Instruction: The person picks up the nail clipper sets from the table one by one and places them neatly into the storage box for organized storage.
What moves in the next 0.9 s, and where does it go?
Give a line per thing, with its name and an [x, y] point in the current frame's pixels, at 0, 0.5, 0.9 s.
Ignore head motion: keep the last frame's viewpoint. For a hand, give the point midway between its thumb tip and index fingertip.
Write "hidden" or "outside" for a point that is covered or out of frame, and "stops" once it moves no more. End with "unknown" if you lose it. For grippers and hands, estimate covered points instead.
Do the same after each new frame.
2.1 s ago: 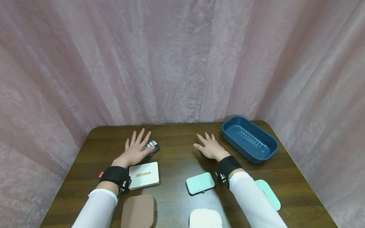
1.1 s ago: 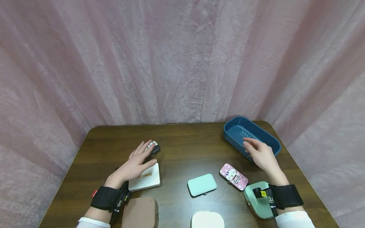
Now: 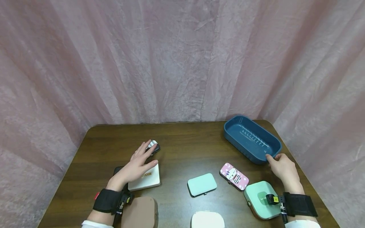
blue plastic storage box: [253, 139] [244, 138] [234, 137]
left hand: [155, 152] [154, 148] [158, 143]
right hand: [270, 156] [263, 152] [252, 154]

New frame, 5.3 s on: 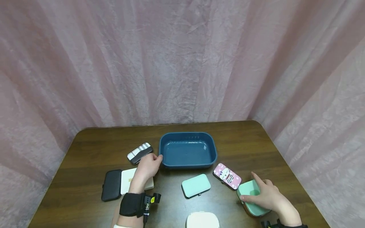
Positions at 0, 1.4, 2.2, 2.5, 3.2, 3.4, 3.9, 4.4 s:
square mint green case: [254, 197] [255, 189] [249, 173] [238, 166] [212, 159] [206, 157] [194, 153] [181, 150]
right hand: [245, 183] [246, 183] [242, 166] [231, 161] [206, 156] [201, 154] [188, 151] [175, 148]

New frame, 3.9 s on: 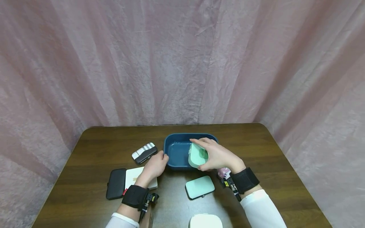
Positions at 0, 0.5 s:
square mint green case: [198, 155] [185, 151]
right hand: [193, 153] [179, 149]

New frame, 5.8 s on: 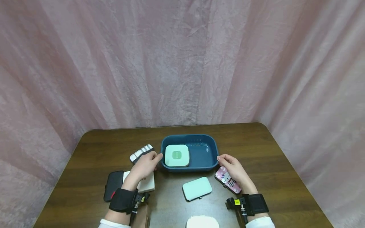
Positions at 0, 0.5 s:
left hand: [159, 159] [145, 172]

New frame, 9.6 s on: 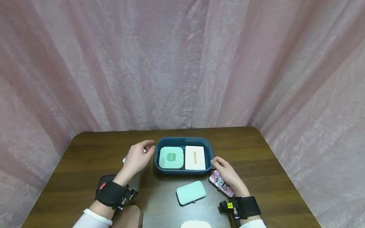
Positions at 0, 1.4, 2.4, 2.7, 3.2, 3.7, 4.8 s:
black and white plaid case: hidden [137, 158] [136, 159] [136, 158] [136, 156] [138, 155] [175, 148]
left hand: [153, 144] [136, 158] [136, 159] [135, 158] [136, 157] [137, 155] [172, 147]

